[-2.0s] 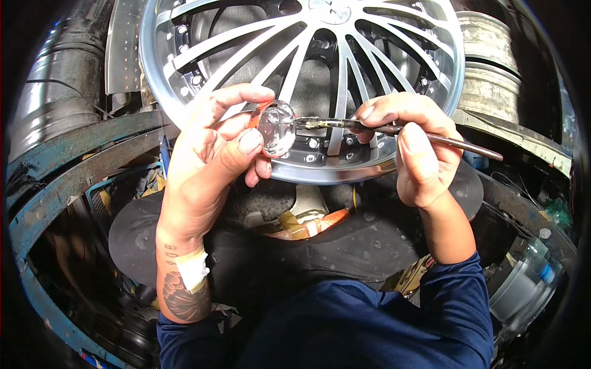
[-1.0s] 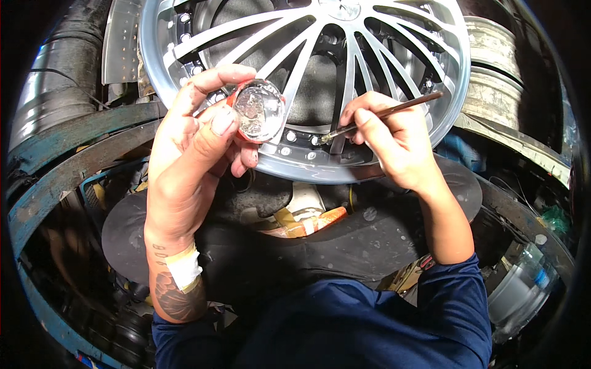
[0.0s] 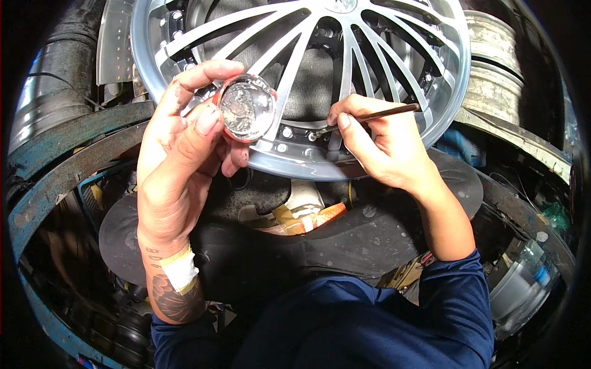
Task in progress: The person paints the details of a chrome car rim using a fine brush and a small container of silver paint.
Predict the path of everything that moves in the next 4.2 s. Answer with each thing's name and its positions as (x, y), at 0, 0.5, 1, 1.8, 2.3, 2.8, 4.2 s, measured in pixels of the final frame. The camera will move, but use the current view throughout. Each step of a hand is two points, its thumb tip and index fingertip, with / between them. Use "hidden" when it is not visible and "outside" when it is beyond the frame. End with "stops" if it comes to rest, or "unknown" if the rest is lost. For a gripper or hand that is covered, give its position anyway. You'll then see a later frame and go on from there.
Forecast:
fine paint brush: (366, 118) (420, 72) (442, 57) (432, 135) (419, 134) (407, 108) (344, 109)
small red cap of silver paint: (246, 108) (166, 93) (110, 113) (260, 122) (266, 122) (263, 117) (225, 103)
left hand: (211, 103)/(226, 68) (110, 105)/(157, 53) (74, 135)/(114, 66) (228, 128)/(231, 75) (242, 126)/(243, 78) (233, 116)/(241, 74) (172, 108)/(204, 60)
right hand: (340, 119)/(338, 121) (429, 59)/(401, 61) (461, 45)/(440, 47) (444, 141)/(413, 114) (412, 134)/(384, 110) (442, 105)/(405, 86) (318, 114)/(315, 115)

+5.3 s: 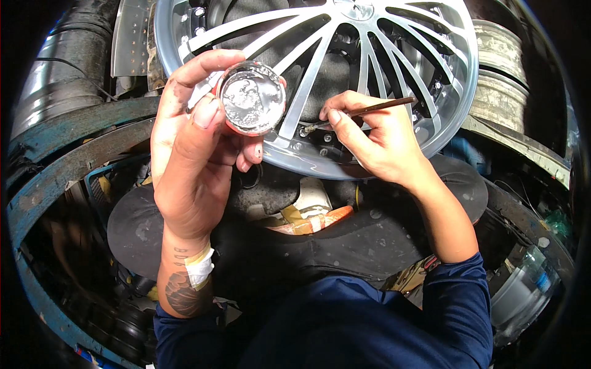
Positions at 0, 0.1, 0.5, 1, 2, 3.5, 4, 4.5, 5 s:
fine paint brush: (360, 113) (359, 113) (358, 113) (361, 112) (364, 107) (363, 106) (364, 106) (364, 107) (378, 92)
small red cap of silver paint: (251, 98) (251, 98) (248, 99) (248, 100) (246, 100) (244, 100) (244, 100) (245, 99) (216, 96)
right hand: (334, 114)/(329, 113) (334, 115)/(329, 115) (334, 116)/(330, 116) (336, 116)/(333, 114) (339, 109)/(334, 109) (339, 107)/(334, 107) (342, 109)/(337, 109) (341, 109)/(337, 110) (356, 92)/(346, 98)

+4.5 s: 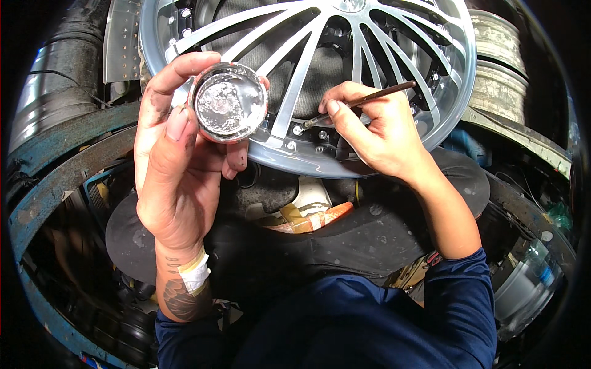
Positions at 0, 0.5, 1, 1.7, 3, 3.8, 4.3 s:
fine paint brush: (357, 102) (371, 86) (453, 47) (418, 57) (419, 29) (386, 44) (393, 56)
small red cap of silver paint: (228, 101) (200, 99) (100, 110) (124, 118) (81, 86) (191, 71) (206, 70)
left hand: (172, 104)/(210, 53) (141, 105)/(184, 51) (74, 130)/(105, 68) (102, 130)/(120, 86) (62, 90)/(88, 41) (138, 72)/(202, 25) (151, 71)/(209, 27)
right hand: (333, 105)/(330, 107) (348, 86)/(339, 93) (464, 37)/(444, 35) (423, 34)/(417, 43) (429, 11)/(395, 21) (374, 40)/(343, 21) (358, 58)/(332, 31)

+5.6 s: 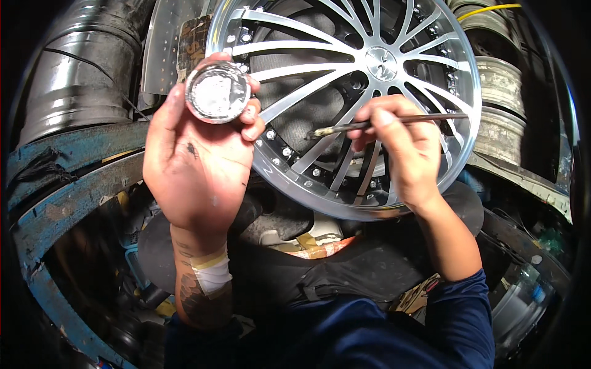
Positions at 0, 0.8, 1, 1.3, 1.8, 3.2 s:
fine paint brush: (386, 122) (344, 136) stops
small red cap of silver paint: (218, 91) (194, 90) (196, 90) (199, 90) (198, 91) (195, 93)
left hand: (173, 86)/(229, 52) (150, 92)/(206, 48) unknown
right hand: (382, 111)/(364, 116) (321, 138)/(319, 139) (320, 138)/(316, 136) (322, 141)/(318, 139) (320, 142)/(319, 140) (325, 137)/(324, 138)

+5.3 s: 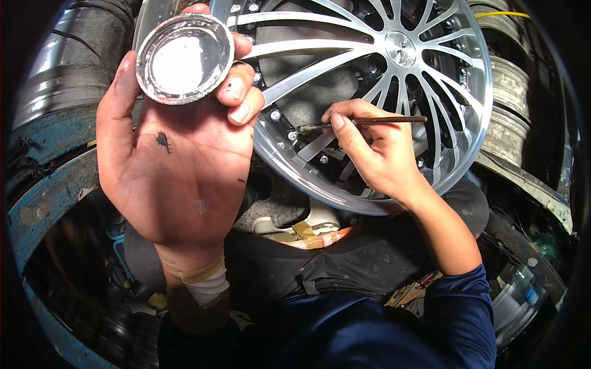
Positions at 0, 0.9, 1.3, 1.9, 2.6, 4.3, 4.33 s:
fine paint brush: (361, 121) (421, 90) (441, 117) (438, 120) (405, 111) (354, 134) (354, 134)
small red cap of silver paint: hidden (255, 71) (294, 90) (299, 88) (259, 70) stops
right hand: (335, 119)/(330, 118) (435, 82)/(409, 75) (455, 121)/(427, 97) (432, 116)/(418, 96) (394, 98)/(373, 102) (326, 134)/(324, 127) (326, 134)/(324, 127)

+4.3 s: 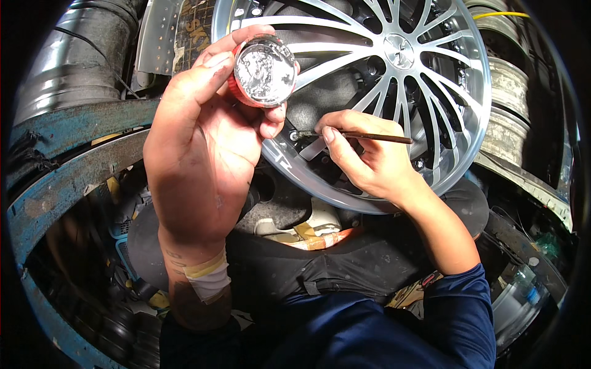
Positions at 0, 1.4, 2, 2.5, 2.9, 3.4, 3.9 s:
fine paint brush: (354, 135) (351, 139) (354, 138) (422, 109) (458, 133) (462, 161) (453, 173)
small red cap of silver paint: (263, 71) (261, 70) (262, 69) (274, 76) (324, 115) (341, 126) (341, 125)
left hand: (197, 54)/(263, 30) (198, 57)/(282, 22) (199, 58)/(280, 21) (217, 55)/(277, 37) (288, 92)/(322, 71) (315, 104)/(339, 86) (319, 109)/(335, 84)
right hand: (326, 134)/(325, 128) (324, 138)/(323, 132) (327, 135)/(325, 128) (418, 96)/(397, 98) (483, 134)/(461, 117) (454, 158)/(435, 138) (443, 168)/(426, 146)

